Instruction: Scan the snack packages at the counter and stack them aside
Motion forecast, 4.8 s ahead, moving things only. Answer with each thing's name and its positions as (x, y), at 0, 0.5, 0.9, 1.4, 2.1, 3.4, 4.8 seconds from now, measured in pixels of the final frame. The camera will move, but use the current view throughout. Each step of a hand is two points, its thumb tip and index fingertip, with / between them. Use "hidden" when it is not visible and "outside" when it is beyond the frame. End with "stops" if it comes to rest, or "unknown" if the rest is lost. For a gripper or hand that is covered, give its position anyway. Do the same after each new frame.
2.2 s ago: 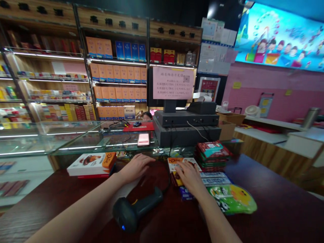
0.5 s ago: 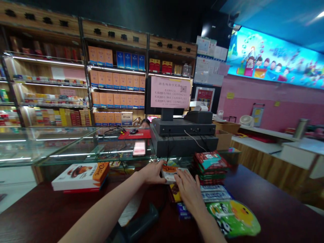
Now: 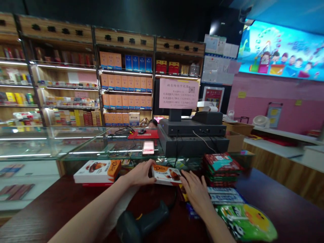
white and orange Dove chocolate box: (167, 175) (150, 183) (141, 186) (139, 185) (139, 185) (142, 171) (137, 182)
left hand: (154, 180)/(155, 167) (134, 193)/(137, 178) (123, 198)/(126, 180) (119, 198)/(125, 177) (120, 199)/(127, 180) (123, 184)/(122, 170) (134, 189)/(133, 179)
right hand: (181, 179)/(180, 172) (163, 191)/(164, 179) (162, 193)/(160, 182) (156, 192)/(156, 181) (154, 195)/(155, 186) (161, 192)/(159, 176) (149, 208)/(141, 201)

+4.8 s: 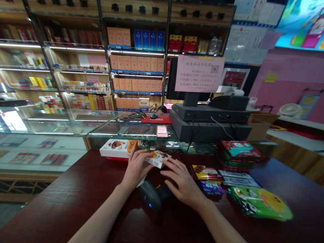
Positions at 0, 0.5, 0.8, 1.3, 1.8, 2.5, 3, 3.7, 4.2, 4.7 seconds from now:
white and orange Dove chocolate box: (156, 159) (156, 157) (151, 155) (151, 156) (152, 156) (148, 155) (145, 155) (144, 154) (144, 154) (146, 156)
black handheld barcode scanner: (157, 194) (157, 194) (157, 194) (158, 195) (159, 192) (176, 171) (175, 173) (177, 176) (159, 194) (159, 195)
left hand: (153, 165)/(152, 156) (148, 160)/(152, 154) (146, 159)/(150, 154) (147, 161)/(150, 155) (146, 162)/(151, 154) (142, 160)/(148, 153) (138, 160)/(144, 152) (138, 160)/(144, 152) (138, 159)/(143, 152) (136, 158)/(142, 152)
right hand: (168, 180)/(160, 174) (169, 178)/(159, 167) (170, 179)/(163, 168) (165, 209)/(156, 181) (167, 199)/(158, 181) (181, 180)/(176, 161) (183, 181)/(176, 161) (185, 185)/(177, 163) (166, 202)/(157, 183) (168, 206)/(156, 183)

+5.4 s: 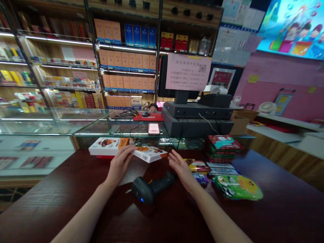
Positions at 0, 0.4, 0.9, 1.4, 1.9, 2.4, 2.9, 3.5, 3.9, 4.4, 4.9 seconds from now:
white and orange Dove chocolate box: (150, 153) (151, 153) (150, 149) (151, 145) (149, 143) (132, 136) (110, 139) (107, 141) stops
left hand: (132, 154)/(136, 149) (130, 153)/(135, 147) (130, 152)/(133, 143) (133, 152)/(132, 142) (129, 151)/(132, 141) (111, 144)/(113, 138) (87, 146)/(91, 142) (88, 149)/(89, 143) stops
right hand: (170, 159)/(171, 149) (171, 159)/(170, 150) (167, 161)/(167, 149) (168, 162)/(169, 148) (166, 164)/(168, 148) (147, 158)/(149, 141) (121, 154)/(124, 142) (115, 156)/(119, 144) (115, 158)/(118, 145) (115, 160)/(119, 145) (114, 161)/(118, 145)

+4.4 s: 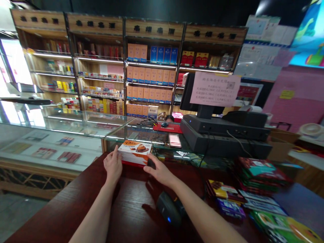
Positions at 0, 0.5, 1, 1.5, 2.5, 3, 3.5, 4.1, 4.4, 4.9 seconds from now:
brown and yellow chocolate bar: (224, 190) (224, 190) (224, 190) (224, 190) (224, 190) (226, 190) (227, 190) (223, 182) (205, 169) (181, 167)
left hand: (118, 154)/(117, 146) (118, 154)/(117, 146) (116, 153)/(111, 144) (139, 155)/(141, 147) (189, 172)/(191, 169) (211, 192)/(213, 172) (218, 199)/(219, 177) (212, 190)/(214, 169) (190, 175)/(194, 157) (167, 175)/(168, 154)
right hand: (143, 168)/(145, 154) (142, 169)/(145, 154) (154, 170)/(154, 154) (182, 181)/(178, 166) (232, 186)/(228, 175) (238, 196)/(233, 178) (243, 202)/(235, 179) (237, 192)/(230, 170) (221, 179)/(219, 163) (197, 177)/(196, 162)

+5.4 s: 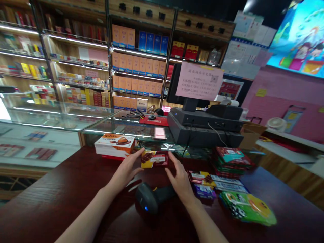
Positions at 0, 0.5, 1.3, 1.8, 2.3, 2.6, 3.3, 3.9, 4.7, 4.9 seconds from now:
black handheld barcode scanner: (154, 197) (154, 197) (154, 197) (154, 197) (154, 197) (154, 197) (154, 197) (153, 195) (160, 177) (160, 176)
brown and yellow chocolate bar: (154, 159) (156, 160) (155, 160) (155, 161) (154, 165) (154, 165) (152, 164) (143, 158) (139, 154) (139, 154)
left hand: (140, 168)/(143, 150) (143, 169)/(146, 152) (141, 160)/(143, 156) (145, 173)/(145, 150) (146, 170)/(147, 151) (145, 169)/(147, 153) (142, 167)/(147, 154) (134, 163)/(137, 148) (131, 161)/(131, 147) (131, 161)/(131, 147)
right hand: (169, 168)/(170, 153) (171, 168)/(170, 154) (169, 166)/(167, 158) (168, 166)/(170, 158) (166, 169)/(168, 160) (166, 170)/(167, 160) (166, 171)/(168, 159) (162, 211)/(152, 183) (164, 189)/(161, 165) (165, 188)/(162, 163)

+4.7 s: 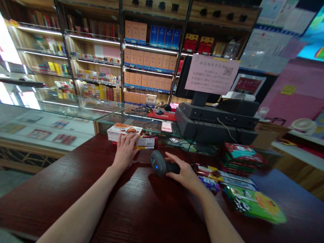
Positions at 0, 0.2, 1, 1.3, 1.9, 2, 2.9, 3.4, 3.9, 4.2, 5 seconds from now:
black handheld barcode scanner: (164, 165) (165, 163) (162, 165) (165, 161) (166, 161) (166, 161) (153, 178) (152, 181) stops
brown and yellow chocolate bar: (145, 142) (145, 142) (145, 142) (145, 142) (143, 140) (143, 140) (144, 141) (149, 143) (156, 152) (158, 153) (159, 151)
left hand: (138, 147)/(139, 135) (138, 147)/(139, 135) (138, 147)/(139, 135) (137, 147)/(139, 135) (135, 146)/(136, 134) (135, 146)/(136, 134) (137, 147)/(137, 134) (141, 149)/(142, 135) (146, 154)/(150, 141) (147, 155)/(152, 143) (147, 153)/(151, 140)
right hand: (168, 174)/(166, 152) (168, 173)/(167, 151) (166, 175)/(165, 153) (168, 170)/(168, 150) (168, 170)/(169, 149) (169, 170)/(169, 149) (159, 186)/(153, 164) (163, 182)/(153, 165) (172, 157)/(172, 149) (170, 159)/(170, 150) (171, 160)/(169, 150)

